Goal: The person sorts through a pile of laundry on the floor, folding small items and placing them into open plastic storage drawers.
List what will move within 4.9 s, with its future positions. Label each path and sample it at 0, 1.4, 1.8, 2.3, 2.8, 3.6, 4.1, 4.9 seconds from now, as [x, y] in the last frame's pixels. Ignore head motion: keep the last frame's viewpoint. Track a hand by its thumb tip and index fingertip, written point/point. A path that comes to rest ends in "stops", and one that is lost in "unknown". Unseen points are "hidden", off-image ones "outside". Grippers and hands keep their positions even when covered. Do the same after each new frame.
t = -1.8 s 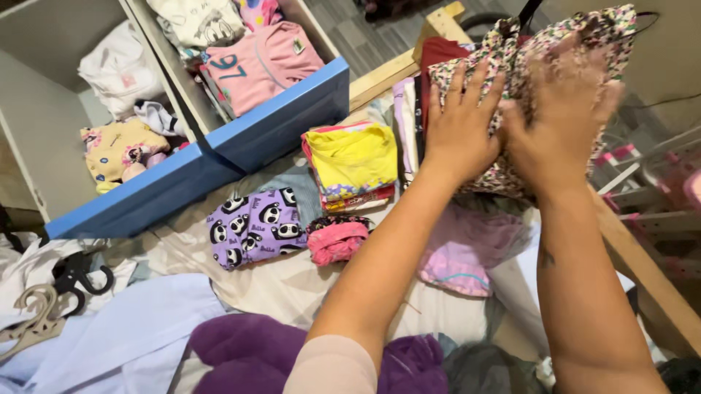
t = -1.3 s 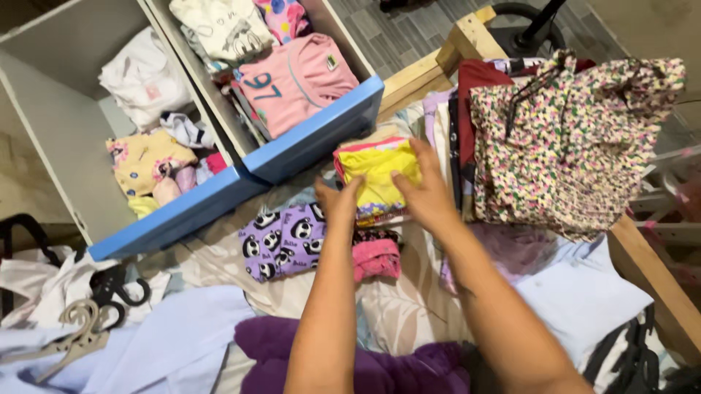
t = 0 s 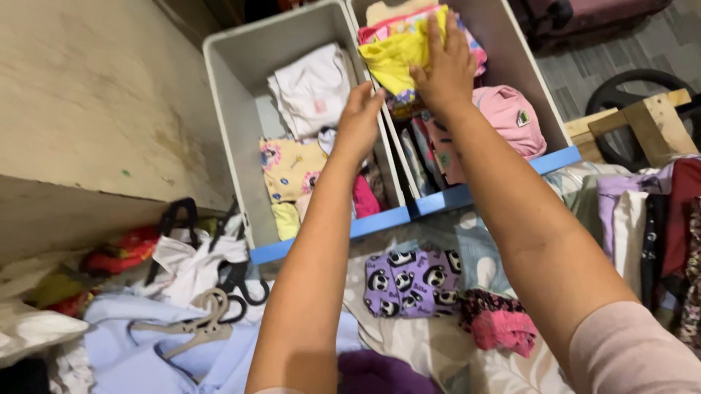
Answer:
folded clothes stack with yellow top: [405, 55] [423, 77] stops
purple panda-print garment: [412, 282] [369, 309] [274, 154] [262, 160] [294, 169] stops
small pink and black clothes bundle: [498, 323] [498, 323] [498, 323] [498, 323] [498, 323] [498, 323] [503, 325] [343, 177]
light blue collared shirt: [219, 356] [219, 356] [219, 356] [219, 356] outside outside [398, 375] [398, 375]
beige plastic hanger: [199, 331] [199, 331] [199, 331] [199, 331] [199, 331] [309, 383] [334, 381] [373, 379]
left hand: [382, 94]/[371, 85] [355, 293]/[343, 275] [264, 154]/[251, 147] [291, 182]/[280, 162] outside/[189, 371] outside [478, 378]/[481, 344] [370, 221]/[355, 203]
right hand: [415, 72]/[437, 18] [372, 307]/[381, 269] [284, 147]/[300, 123] [292, 185]/[282, 143] [241, 388]/[230, 349] outside [529, 311]/[543, 294] [334, 202]/[349, 167]

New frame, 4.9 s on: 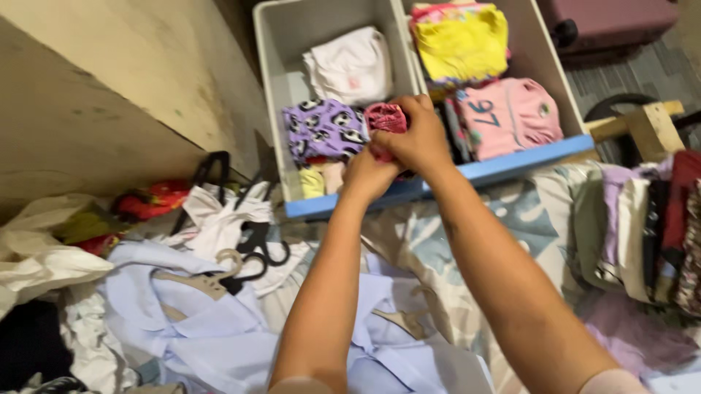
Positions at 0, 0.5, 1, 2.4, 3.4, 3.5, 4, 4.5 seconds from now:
small pink and black clothes bundle: [386, 123] [383, 158] [380, 143] stops
light blue collared shirt: [405, 345] [405, 345] [383, 331] outside outside outside outside outside
beige plastic hanger: [400, 321] [400, 321] [381, 321] outside outside outside outside outside
left hand: [407, 163]/[392, 152] [373, 168]/[371, 156] [359, 300]/[346, 272] outside outside outside outside outside
right hand: [380, 139]/[395, 110] [376, 163]/[383, 133] [389, 300]/[403, 296] outside outside outside outside outside

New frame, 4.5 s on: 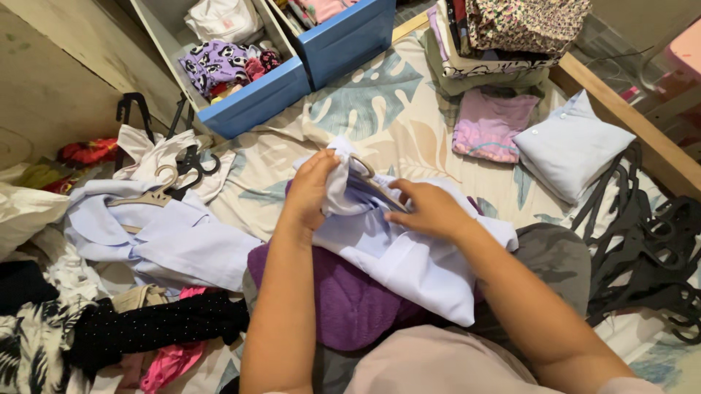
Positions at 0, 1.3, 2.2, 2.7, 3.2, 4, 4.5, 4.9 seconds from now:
light blue collared shirt: [405, 241] [298, 206] stops
light blue collared shirt: [159, 235] [159, 235] [182, 234] [186, 240] [221, 249] [208, 248] [215, 248] [218, 249]
beige plastic hanger: [375, 186] [211, 177] [192, 170] stops
beige plastic hanger: [148, 198] hidden [147, 197] [125, 192] [196, 219] [184, 211] [191, 215] [192, 217]
black plastic hanger: hidden hidden [180, 176] [86, 143] [135, 205] stops
left hand: [338, 158]/[345, 157] [225, 212]/[207, 206] [193, 255]/[204, 248] [85, 268]/[3, 284] [191, 256]/[173, 253] [200, 232]/[199, 237] [208, 235]/[207, 234] [218, 240]/[213, 238]
right hand: [393, 217]/[393, 190] [254, 167]/[249, 153] [190, 206]/[195, 204] [200, 172]/[182, 167] [236, 240]/[220, 240] [212, 221]/[212, 222] [214, 233]/[205, 222] [217, 236]/[201, 223]

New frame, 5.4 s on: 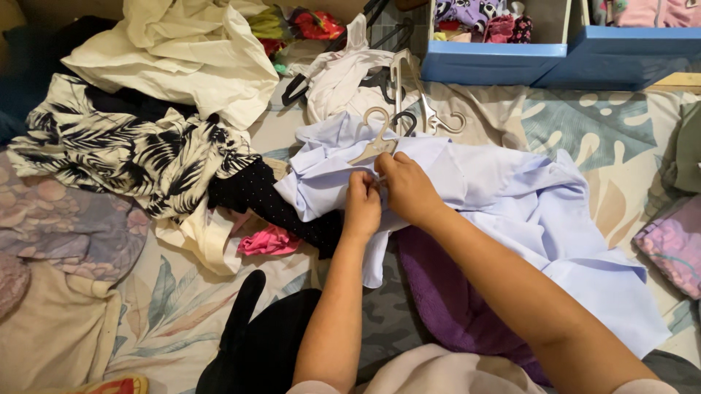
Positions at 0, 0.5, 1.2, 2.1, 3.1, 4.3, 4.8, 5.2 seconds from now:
light blue collared shirt: [372, 186] [371, 185] [367, 191] [377, 200] [350, 198] [372, 228] stops
light blue collared shirt: [332, 131] [332, 131] [332, 131] [332, 131] [332, 131] [363, 154] [324, 159] [328, 139]
beige plastic hanger: [375, 148] [376, 149] [379, 160] [458, 128] [405, 91] [407, 80] stops
black plastic hanger: [403, 124] [403, 124] [403, 124] [403, 124] [403, 124] [378, 125] [294, 119] [293, 83]
left hand: [374, 183]/[370, 181] [377, 183]/[373, 180] [311, 179]/[313, 177] [329, 219]/[310, 194] [433, 171]/[429, 163] [338, 168]/[333, 157] [239, 160]/[225, 136] [272, 130]/[199, 109]
right hand: [386, 182]/[382, 170] [386, 196]/[383, 168] [412, 161]/[412, 140] [484, 139]/[478, 135] [449, 122]/[438, 128] [403, 140]/[408, 113] [431, 124]/[435, 83] [520, 42]/[495, 35]

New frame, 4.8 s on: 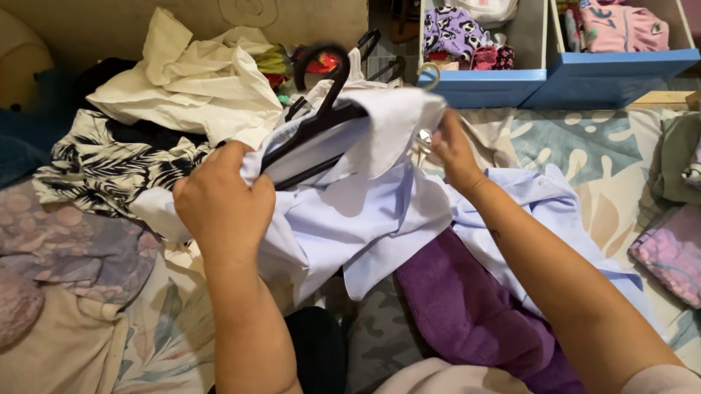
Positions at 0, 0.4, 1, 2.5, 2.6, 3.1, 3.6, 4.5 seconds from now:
light blue collared shirt: [340, 164] [348, 139] [359, 172] [360, 198] [360, 197] [335, 228] [342, 233] [349, 224]
black plastic hanger: [318, 126] [324, 91] [374, 130] [381, 170] [379, 172] [356, 205] [368, 213] [330, 80]
left hand: [260, 171]/[248, 150] [292, 143]/[233, 122] [365, 184]/[362, 190] [288, 189]/[303, 179] [288, 189]/[303, 178] [262, 205]/[283, 190] [238, 222]/[263, 198] [386, 220]/[386, 217]
right hand: [428, 142]/[430, 108] [501, 70]/[480, 65] [462, 146]/[474, 140] [414, 198]/[433, 201] [409, 191]/[424, 182] [385, 197]/[383, 179] [401, 201]/[395, 194] [382, 58]/[380, 61]

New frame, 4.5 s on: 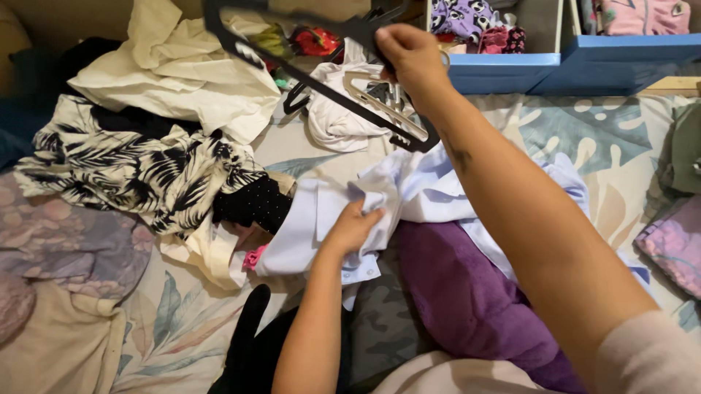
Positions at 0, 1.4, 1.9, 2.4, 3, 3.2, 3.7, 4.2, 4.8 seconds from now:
light blue collared shirt: [559, 208] [559, 208] [559, 208] [559, 208] [690, 159] [527, 99] [316, 197] stops
light blue collared shirt: [345, 213] [563, 234] [526, 250] [500, 216] [525, 265] [490, 220] [508, 218] [496, 224] [547, 189]
black plastic hanger: [329, 60] [415, 160] stops
left hand: [383, 211]/[382, 207] [511, 231]/[518, 218] [555, 236]/[537, 229] [497, 157]/[504, 146] [516, 208]/[526, 199] [552, 215]/[558, 201] [520, 241]/[498, 180] [499, 195]/[498, 189] [647, 231]/[635, 209]
right hand: [383, 39]/[381, 43] outside/[696, 228] [596, 307]/[597, 300] [537, 298]/[550, 245] outside [502, 75]/[504, 45] [537, 202]/[543, 183] [486, 252]/[498, 219] [589, 146]/[568, 140]

